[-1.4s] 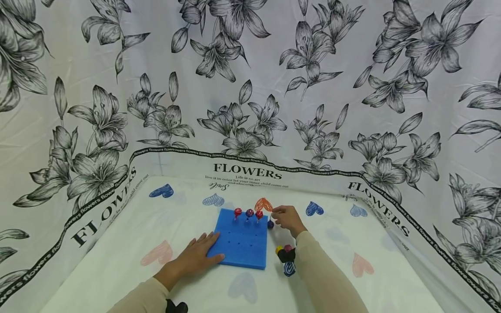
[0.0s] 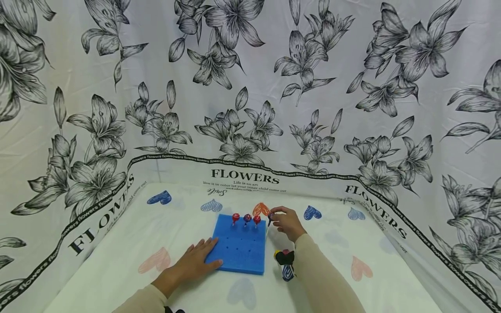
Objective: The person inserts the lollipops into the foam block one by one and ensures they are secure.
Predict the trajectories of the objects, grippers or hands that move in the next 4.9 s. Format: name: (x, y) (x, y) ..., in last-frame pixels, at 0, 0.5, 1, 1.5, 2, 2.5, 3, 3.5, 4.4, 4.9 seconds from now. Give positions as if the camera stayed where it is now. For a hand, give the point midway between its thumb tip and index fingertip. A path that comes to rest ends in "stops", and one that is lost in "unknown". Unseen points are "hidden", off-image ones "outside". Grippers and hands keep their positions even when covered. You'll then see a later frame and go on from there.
purple and red wrapped lollipop: (272, 217) (273, 211) (258, 200) (244, 205) (233, 217) (229, 223) stops
right hand: (266, 215) (267, 207) (253, 197) (237, 201) (226, 213) (223, 218) (221, 223) (222, 222) (243, 196) (262, 192)

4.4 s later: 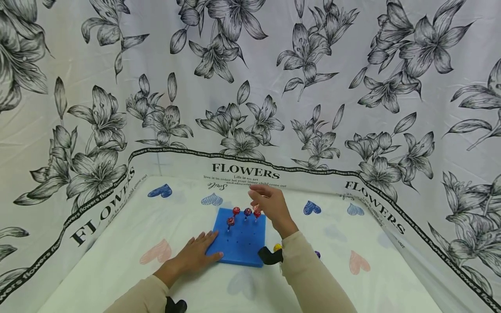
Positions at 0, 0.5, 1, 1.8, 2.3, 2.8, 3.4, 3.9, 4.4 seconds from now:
purple and red wrapped lollipop: (318, 255) (318, 255) (318, 255) (318, 255) (318, 255) (318, 255) (316, 254) (317, 239) (306, 225)
right hand: (244, 191) (264, 187) (291, 194) (314, 214) (313, 236) (311, 248) (312, 249) (314, 234) (301, 223)

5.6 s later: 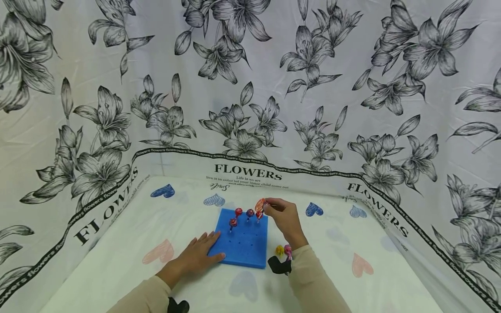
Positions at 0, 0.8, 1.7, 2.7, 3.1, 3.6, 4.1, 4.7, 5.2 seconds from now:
purple and red wrapped lollipop: (266, 207) (250, 215) (248, 222) stops
right hand: (259, 204) (241, 213) (240, 221) (246, 220) (259, 207) (281, 205) (297, 223) (301, 245) (304, 248)

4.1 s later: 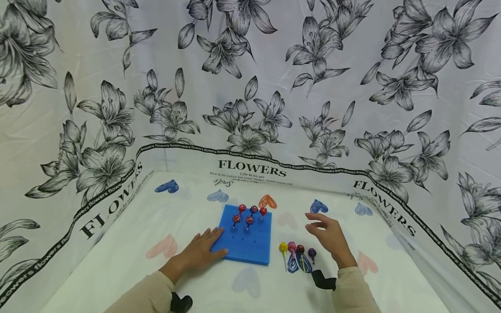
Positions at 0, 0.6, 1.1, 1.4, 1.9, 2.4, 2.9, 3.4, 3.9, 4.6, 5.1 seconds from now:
purple and red wrapped lollipop: (312, 252) (312, 252) (314, 253) (313, 252) (314, 241) (309, 227) (298, 215) (286, 202) (271, 204) (265, 218) (264, 219)
right hand: (301, 221) (304, 243) (308, 246) (307, 248) (308, 238) (303, 227) (293, 215) (279, 201) (265, 204) (259, 217) (257, 219)

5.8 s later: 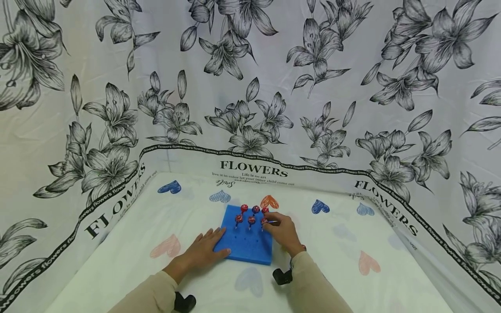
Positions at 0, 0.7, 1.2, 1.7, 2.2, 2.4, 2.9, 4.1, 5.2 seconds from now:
dark red lollipop: (302, 248) (302, 248) (302, 248) (302, 248) (302, 247) (302, 246) (308, 228) (280, 209) (245, 219)
right hand: (259, 220) (286, 200) (297, 221) (297, 239) (295, 247) (295, 248) (302, 228) (274, 206) (238, 216)

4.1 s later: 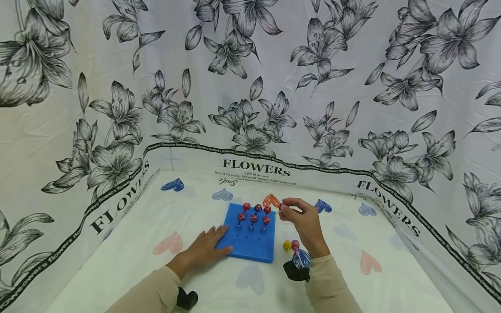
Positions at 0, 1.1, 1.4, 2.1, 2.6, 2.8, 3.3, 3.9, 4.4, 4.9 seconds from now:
dark red lollipop: (283, 208) (248, 217) (243, 222) (240, 227) stops
right hand: (276, 205) (241, 214) (236, 219) (232, 224) (231, 226) (232, 226) (246, 215) (281, 203) (292, 215) (290, 230)

